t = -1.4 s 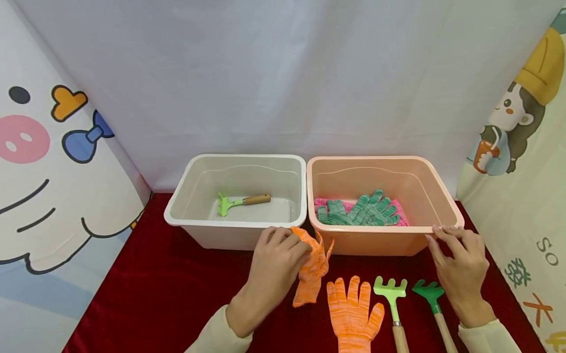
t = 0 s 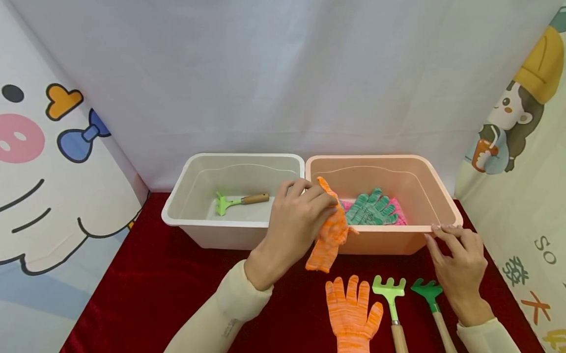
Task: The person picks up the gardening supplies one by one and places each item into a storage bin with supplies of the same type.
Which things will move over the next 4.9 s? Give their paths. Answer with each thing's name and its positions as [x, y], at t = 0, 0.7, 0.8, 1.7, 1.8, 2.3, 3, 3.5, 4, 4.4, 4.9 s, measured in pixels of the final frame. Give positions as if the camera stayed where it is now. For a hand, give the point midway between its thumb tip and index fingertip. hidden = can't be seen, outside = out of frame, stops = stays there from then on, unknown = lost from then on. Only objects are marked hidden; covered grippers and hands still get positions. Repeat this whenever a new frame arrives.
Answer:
orange knit glove: [333, 227] [343, 202] [347, 198] [352, 182] [346, 198] [346, 212] stops
left hand: [330, 205] [338, 182] [340, 178] [346, 159] [345, 164] [336, 184] [328, 221] [323, 244] [324, 261] [325, 274] [329, 280]

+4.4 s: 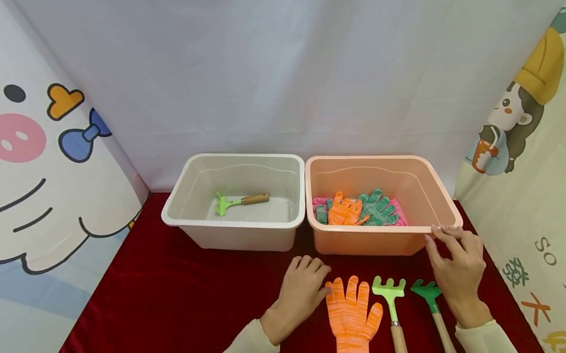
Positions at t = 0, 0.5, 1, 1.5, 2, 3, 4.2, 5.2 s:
orange knit glove: [352, 318] [352, 318] [352, 318] [352, 318] [353, 319] [345, 279] [357, 240] [354, 185]
left hand: [325, 274] [329, 280] [331, 285] [332, 288] [322, 287] [336, 265] [349, 216] [345, 160]

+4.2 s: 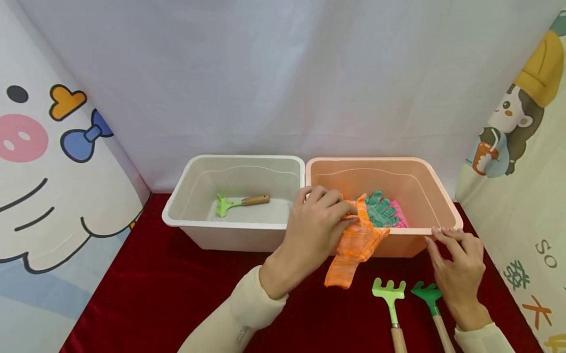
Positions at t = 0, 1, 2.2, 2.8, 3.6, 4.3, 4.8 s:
orange knit glove: [357, 241] [355, 186] [343, 212] stops
left hand: [349, 217] [345, 161] [320, 169] [284, 179] [256, 202] [231, 213] [211, 216]

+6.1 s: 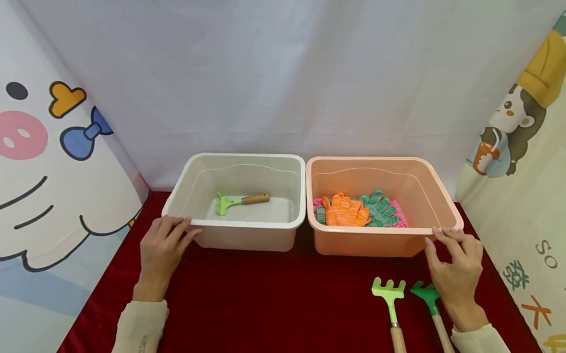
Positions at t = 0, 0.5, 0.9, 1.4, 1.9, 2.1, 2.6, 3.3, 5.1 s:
right hand: [419, 230] [419, 229] [420, 229] [419, 229] [418, 233] [418, 237] [386, 269] [369, 295] unknown

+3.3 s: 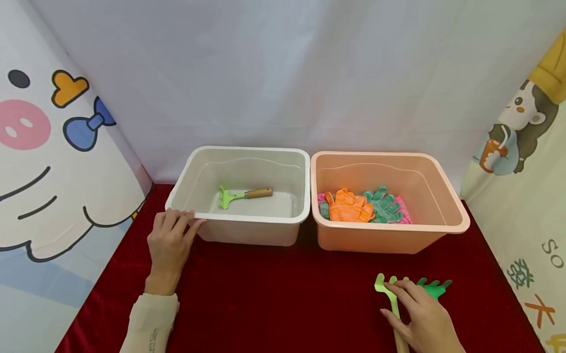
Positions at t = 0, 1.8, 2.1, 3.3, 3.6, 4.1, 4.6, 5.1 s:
light green hand rake with wooden handle: [396, 313] hidden hidden [354, 289] [343, 280] [325, 271] [316, 266] [310, 260]

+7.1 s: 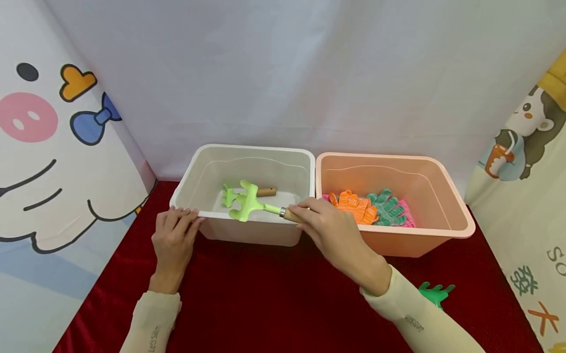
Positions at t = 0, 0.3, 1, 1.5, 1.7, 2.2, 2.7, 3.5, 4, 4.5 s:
light green hand rake with wooden handle: [277, 210] [274, 201] [261, 184] [249, 183] [245, 185] [245, 186] [245, 188] [247, 188] [245, 187] [249, 191]
right hand: [288, 216] [285, 206] [271, 192] [260, 191] [256, 194] [258, 188] [255, 183] [254, 182] [250, 181] [253, 176]

